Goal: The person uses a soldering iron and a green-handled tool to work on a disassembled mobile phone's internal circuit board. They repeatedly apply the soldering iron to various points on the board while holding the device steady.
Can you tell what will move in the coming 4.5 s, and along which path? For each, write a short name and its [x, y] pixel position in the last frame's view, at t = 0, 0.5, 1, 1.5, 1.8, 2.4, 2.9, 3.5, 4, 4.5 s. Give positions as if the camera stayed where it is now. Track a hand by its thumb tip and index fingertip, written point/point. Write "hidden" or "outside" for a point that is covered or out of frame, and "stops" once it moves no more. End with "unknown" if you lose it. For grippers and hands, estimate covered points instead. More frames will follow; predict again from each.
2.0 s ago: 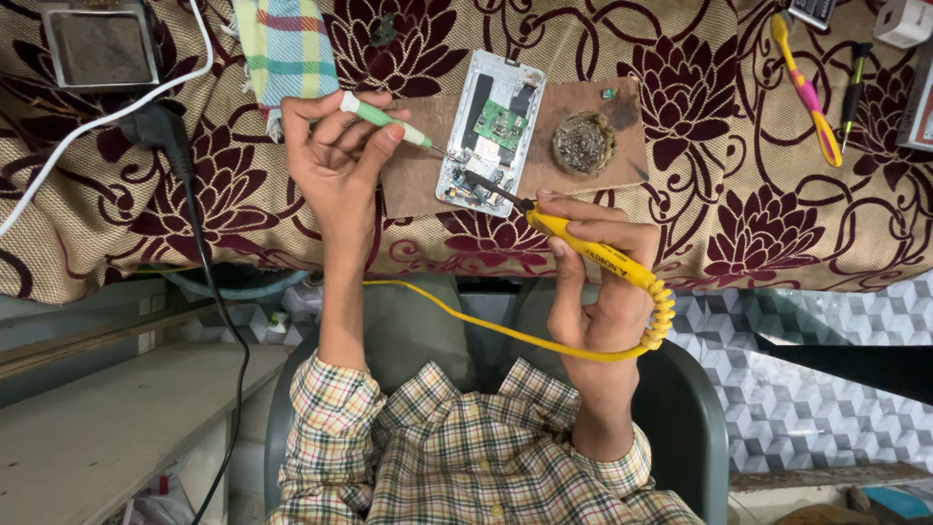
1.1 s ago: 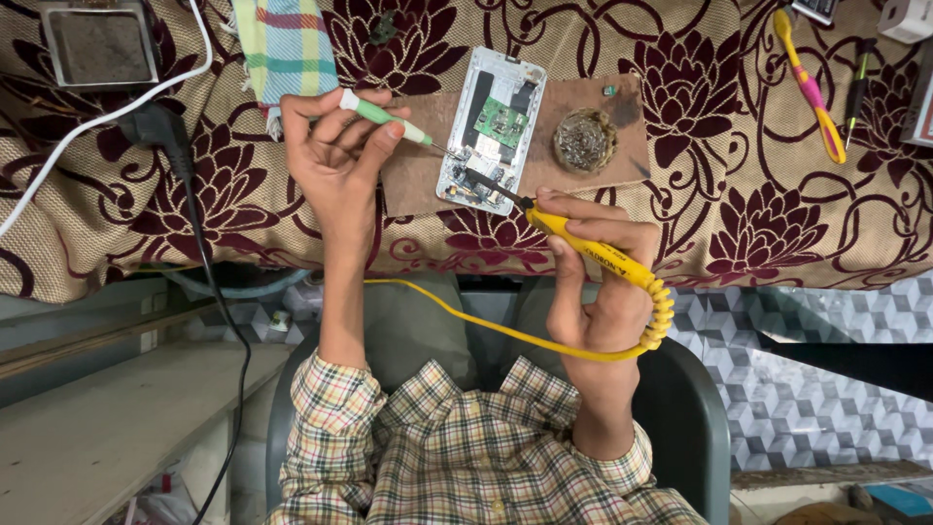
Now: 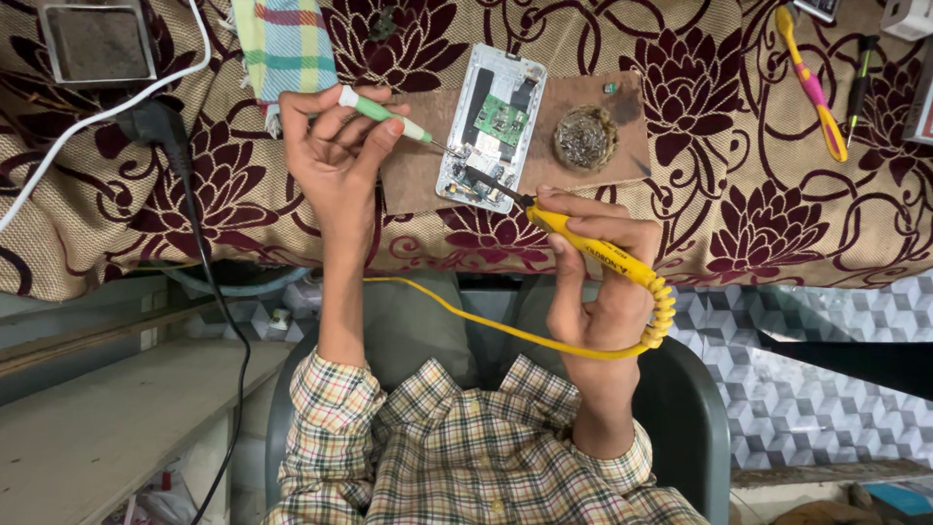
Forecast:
yellow soldering iron: [573, 232] [572, 231] [578, 226] [600, 222] [710, 200] [690, 195] [661, 219] [599, 226] [587, 233] [593, 233]
right hand: [560, 233]/[576, 223] [559, 234]/[575, 224] [567, 233]/[585, 220] [591, 233]/[610, 223] [702, 200]/[728, 202] [683, 194]/[707, 199] [661, 219]/[687, 221] [589, 233]/[609, 226] [579, 239]/[590, 232] [581, 239]/[590, 228]

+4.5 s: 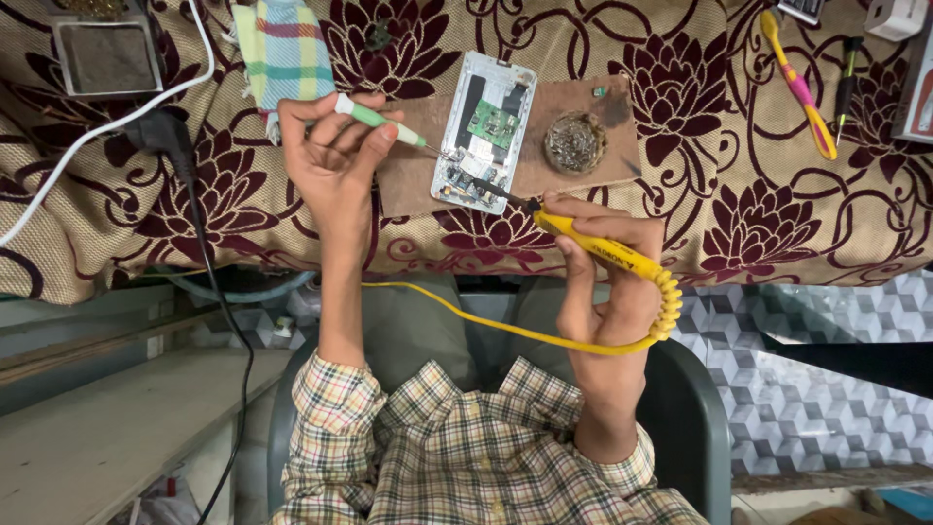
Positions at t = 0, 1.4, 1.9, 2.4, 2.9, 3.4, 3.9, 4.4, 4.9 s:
right hand: [568, 238]/[575, 227] [573, 236]/[587, 222] [578, 238]/[593, 221] stops

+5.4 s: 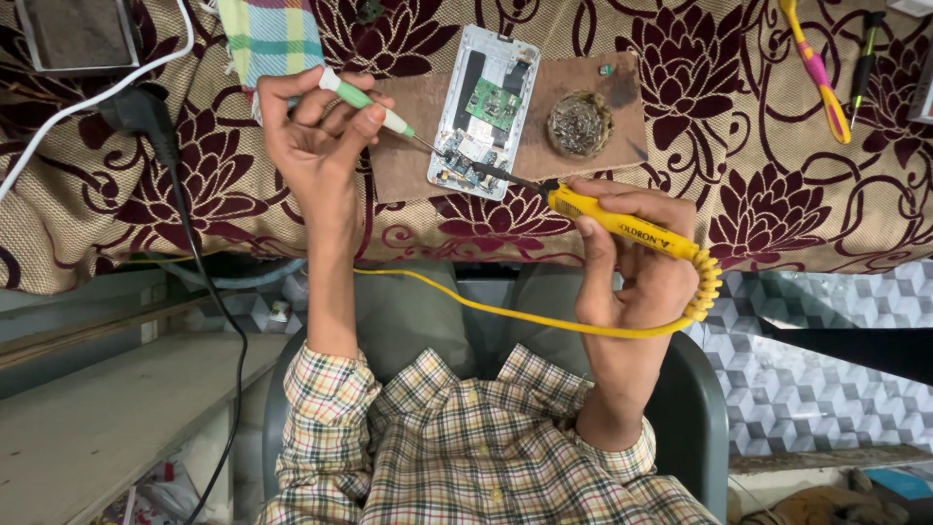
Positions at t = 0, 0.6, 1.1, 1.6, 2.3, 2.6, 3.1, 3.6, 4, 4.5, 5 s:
yellow soldering iron: [595, 213] [622, 207] [691, 182] [693, 189] [661, 204] [590, 225] [573, 216] [578, 208] stops
left hand: [377, 107]/[320, 80] [375, 107]/[326, 87] [378, 109]/[328, 90] [380, 105]/[331, 84] [384, 115]/[335, 92] [383, 117]/[335, 100] [382, 116]/[328, 99] [379, 113]/[322, 103] [378, 115]/[323, 100] [380, 112]/[324, 96] [379, 117]/[322, 104]
right hand: [588, 217]/[609, 200] [615, 216]/[640, 208] [686, 183]/[711, 185] [690, 186]/[722, 180] [662, 203]/[687, 205] [584, 232]/[607, 225] [568, 222]/[589, 215] [573, 217]/[601, 204] stops

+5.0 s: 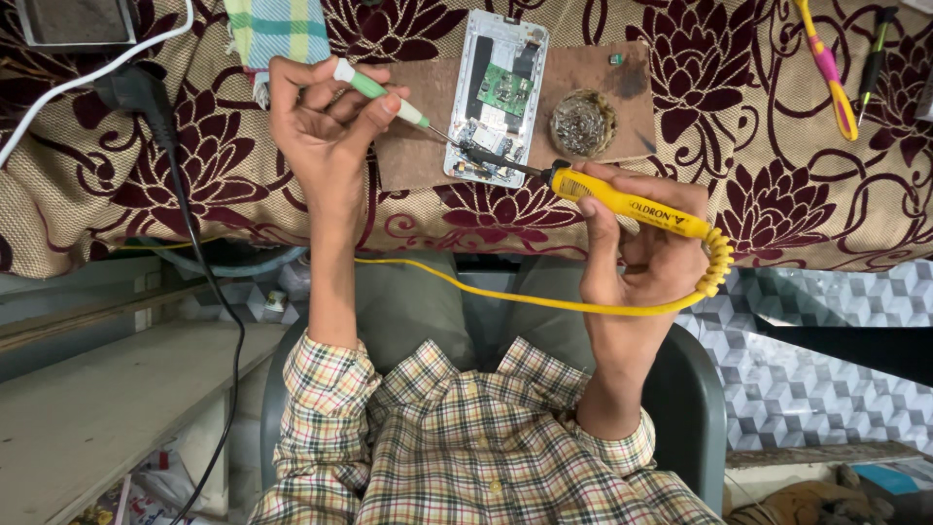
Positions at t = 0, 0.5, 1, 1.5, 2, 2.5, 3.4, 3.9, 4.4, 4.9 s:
yellow soldering iron: [601, 194] [600, 193] [601, 191] [596, 193] [688, 200] [688, 188] [683, 188] [623, 190] [595, 183] [590, 176]
right hand: [595, 199]/[623, 192] [596, 198]/[624, 191] [596, 196]/[624, 189] [590, 197]/[616, 190] [683, 200]/[720, 196] [687, 187]/[723, 183] [684, 191]/[719, 184] [625, 193]/[650, 189] [592, 190]/[618, 185] [586, 182]/[607, 177]

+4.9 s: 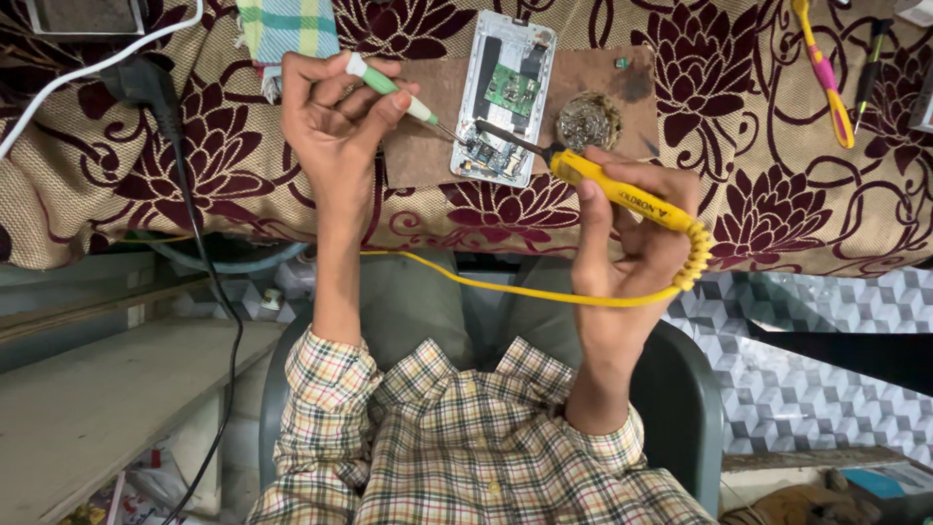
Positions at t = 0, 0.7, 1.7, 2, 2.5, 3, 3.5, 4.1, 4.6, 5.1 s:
yellow soldering iron: [595, 178] [598, 145] [566, 161] [568, 163] [583, 165] [566, 168] [634, 164] [858, 200] [789, 193] [774, 163]
green and white screwdriver: [402, 96] [401, 98] [400, 99] [399, 98] [396, 94] [374, 71] [373, 65] [418, 142] stops
disassembled white mobile phone: [503, 99] [503, 99] [503, 99] [503, 99] [503, 99] [497, 106] [506, 109] [506, 108] [503, 109] [515, 134]
left hand: [401, 96]/[349, 77] [400, 94]/[347, 74] [400, 95]/[347, 72] [399, 93]/[348, 74] [391, 87]/[340, 63] [375, 61]/[317, 33] [368, 61]/[309, 25] [526, 152]/[499, 84] [485, 162]/[480, 97] [486, 169]/[500, 117]
right hand: [590, 183]/[612, 179] [593, 144]/[610, 146] [555, 167]/[561, 161] [555, 167]/[561, 164] [576, 174]/[592, 164] [560, 177]/[575, 170] [636, 166]/[661, 159] [877, 206]/[899, 204] [789, 192]/[819, 189] [773, 157]/[792, 163]

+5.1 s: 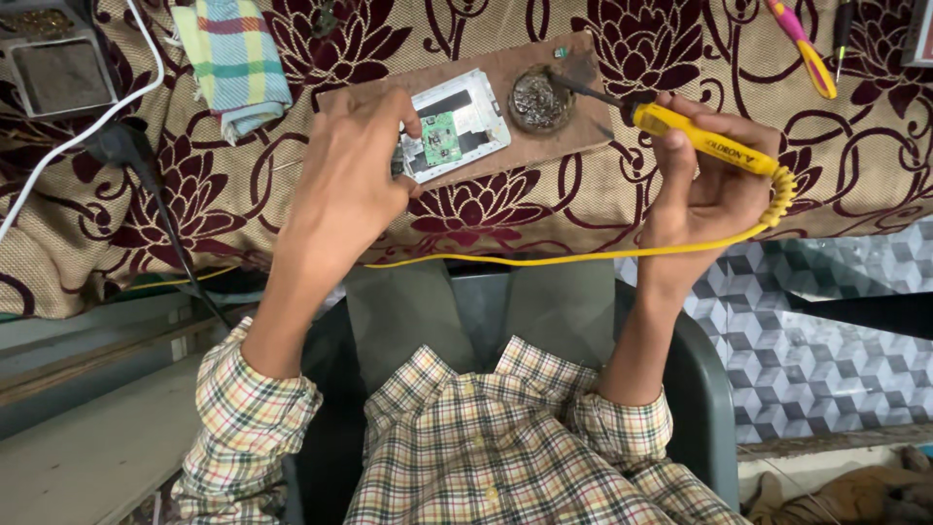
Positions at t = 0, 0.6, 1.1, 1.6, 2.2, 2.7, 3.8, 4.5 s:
yellow soldering iron: [681, 130] [666, 146] [670, 151] [606, 179] [555, 170] [549, 173] [545, 180] [543, 183]
green and white screwdriver: [296, 159] [309, 238] [296, 216] [364, 137] [382, 171] [379, 179] [367, 179] [370, 174]
left hand: [409, 176]/[406, 125] [331, 222]/[326, 204] [314, 212]/[330, 213] [361, 130]/[374, 107] [374, 179]/[391, 164] [383, 186]/[388, 174] [360, 201]/[364, 188] [365, 196]/[370, 184]
right hand: [678, 124]/[699, 127] [664, 136]/[690, 143] [666, 149]/[697, 146] [611, 179]/[637, 174] [557, 172]/[582, 165] [547, 175]/[567, 171] [541, 182]/[565, 174] [542, 186]/[565, 179]

